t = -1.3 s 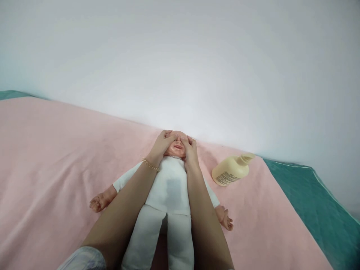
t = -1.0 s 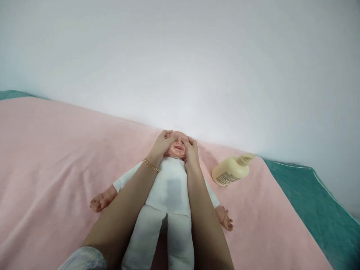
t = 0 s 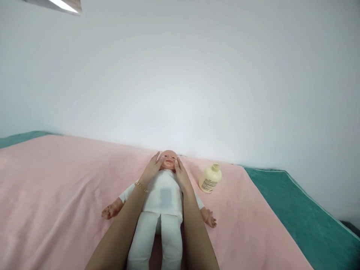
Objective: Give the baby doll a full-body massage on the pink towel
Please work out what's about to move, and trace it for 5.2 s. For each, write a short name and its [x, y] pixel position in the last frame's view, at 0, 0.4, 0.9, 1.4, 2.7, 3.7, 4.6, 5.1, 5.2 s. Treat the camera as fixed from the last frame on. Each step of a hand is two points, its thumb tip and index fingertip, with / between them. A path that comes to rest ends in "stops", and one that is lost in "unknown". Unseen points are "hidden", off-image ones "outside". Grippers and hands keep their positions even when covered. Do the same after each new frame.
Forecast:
left hand: [164, 156]/[161, 151] [168, 166]/[163, 154] [163, 160]/[161, 153] [167, 163]/[161, 154] [166, 161]/[161, 154] [168, 162]/[162, 154] [168, 163]/[163, 154] [163, 159]/[161, 154] [162, 157]/[162, 154]
right hand: [175, 160]/[176, 156] [170, 166]/[178, 157] [176, 161]/[177, 157] [170, 162]/[178, 156] [171, 163]/[178, 157] [170, 163]/[177, 157] [170, 163]/[177, 157] [176, 161]/[177, 157] [177, 160]/[177, 157]

